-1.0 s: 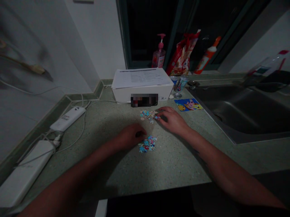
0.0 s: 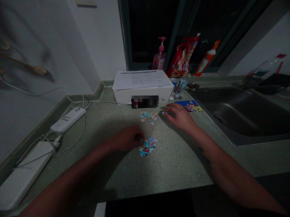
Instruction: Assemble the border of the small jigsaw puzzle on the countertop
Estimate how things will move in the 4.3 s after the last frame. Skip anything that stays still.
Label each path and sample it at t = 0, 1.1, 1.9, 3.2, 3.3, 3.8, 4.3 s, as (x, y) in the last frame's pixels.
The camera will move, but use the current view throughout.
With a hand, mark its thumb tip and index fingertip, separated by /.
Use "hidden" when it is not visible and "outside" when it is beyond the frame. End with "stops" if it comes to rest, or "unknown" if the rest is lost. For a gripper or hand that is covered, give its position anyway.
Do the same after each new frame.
pale blue puzzle piece: (152, 123) (152, 123) (152, 125) (147, 138) hidden hidden hidden
left hand: (142, 143)/(142, 140) (140, 130)/(142, 131) (140, 129)/(142, 131) (139, 126)/(141, 126) (138, 125)/(141, 122) (140, 125)/(141, 123) (142, 123)/(142, 127)
right hand: (165, 114)/(163, 113) (153, 124)/(152, 124) (155, 126)/(154, 126) (149, 141)/(147, 138) (148, 148)/(146, 144) (147, 141)/(145, 140) (147, 130)/(145, 124)

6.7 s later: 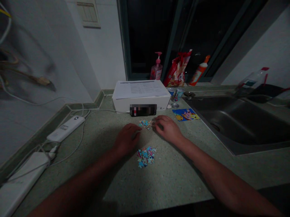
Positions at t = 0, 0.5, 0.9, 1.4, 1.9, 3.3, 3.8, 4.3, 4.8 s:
whitish puzzle piece: (154, 124) (146, 133) (145, 134) (145, 133) (151, 129) (163, 123) hidden hidden hidden
left hand: (137, 133)/(141, 131) (145, 136)/(143, 139) (145, 135)/(145, 136) (144, 136)/(141, 133) (140, 132)/(139, 130) stops
right hand: (155, 125)/(154, 127) (148, 133)/(147, 134) (149, 133)/(148, 134) (147, 136)/(145, 132) (152, 131)/(151, 127) (163, 124)/(161, 123) (170, 125)/(167, 122) (171, 125)/(168, 123) (169, 124)/(166, 123)

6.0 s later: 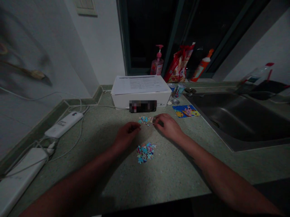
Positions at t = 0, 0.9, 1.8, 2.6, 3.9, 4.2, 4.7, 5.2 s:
pink puzzle piece: (154, 123) (145, 132) (168, 117) hidden hidden hidden hidden hidden
yellowish patterned puzzle piece: hidden hidden hidden hidden (153, 123) (145, 131) stops
left hand: (139, 129)/(140, 127) (144, 130)/(143, 135) (141, 129)/(141, 130) (141, 130)/(142, 130) (141, 130)/(142, 131) (144, 133)/(143, 132) stops
right hand: (156, 124)/(155, 124) (147, 133)/(144, 131) (170, 117)/(169, 116) (153, 125)/(153, 125) (155, 123)/(154, 125) (147, 130)/(146, 132) (146, 132)/(145, 134) (146, 132)/(143, 131)

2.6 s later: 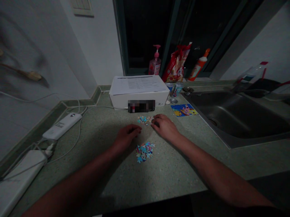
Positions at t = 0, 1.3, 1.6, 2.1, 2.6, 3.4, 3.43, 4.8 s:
yellowish patterned puzzle piece: hidden (152, 122) (143, 130) (143, 131) (144, 131) (144, 147) (144, 147) hidden
left hand: (140, 130)/(141, 130) (140, 130)/(141, 131) (143, 133)/(142, 132) (142, 132)/(141, 134) (142, 133)/(141, 132) (136, 127)/(137, 125) (136, 127)/(137, 125) (138, 129)/(139, 127)
right hand: (152, 124)/(151, 125) (154, 122)/(152, 124) (146, 130)/(144, 132) (145, 131)/(143, 134) (145, 132)/(142, 130) (145, 150)/(142, 148) (145, 148)/(143, 146) (152, 123)/(152, 124)

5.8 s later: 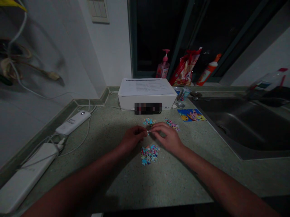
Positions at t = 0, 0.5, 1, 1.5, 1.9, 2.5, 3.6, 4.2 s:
pink and cream puzzle piece: (150, 131) (149, 130) (157, 127) (172, 123) hidden hidden hidden hidden
pinkish patterned puzzle piece: hidden hidden hidden hidden hidden hidden (155, 125) (148, 132)
left hand: (147, 133)/(146, 133) (148, 132)/(147, 132) (146, 132)/(146, 132) (146, 132)/(146, 132) (146, 133)/(146, 131) (148, 135)/(147, 134) (142, 129)/(143, 127) (147, 133)/(146, 133)
right hand: (153, 131)/(150, 133) (153, 132)/(148, 134) (157, 128)/(155, 126) (173, 124)/(169, 120) (154, 133)/(150, 129) (151, 136)/(148, 133) (157, 127)/(154, 125) (150, 134)/(147, 134)

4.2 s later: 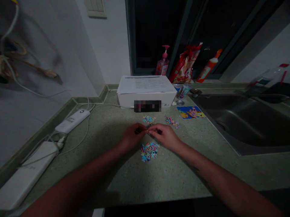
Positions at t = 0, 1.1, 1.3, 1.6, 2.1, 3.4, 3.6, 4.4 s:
pinkish patterned puzzle piece: (148, 130) (171, 118) hidden hidden hidden hidden hidden hidden
blue and white puzzle piece: hidden hidden hidden hidden (152, 125) (148, 132) (149, 133) hidden
right hand: (150, 131)/(147, 132) (174, 118)/(172, 117) (176, 120)/(174, 119) (172, 120)/(169, 118) (153, 126)/(152, 125) (149, 133)/(149, 133) (150, 135)/(148, 133) (152, 135)/(150, 133)

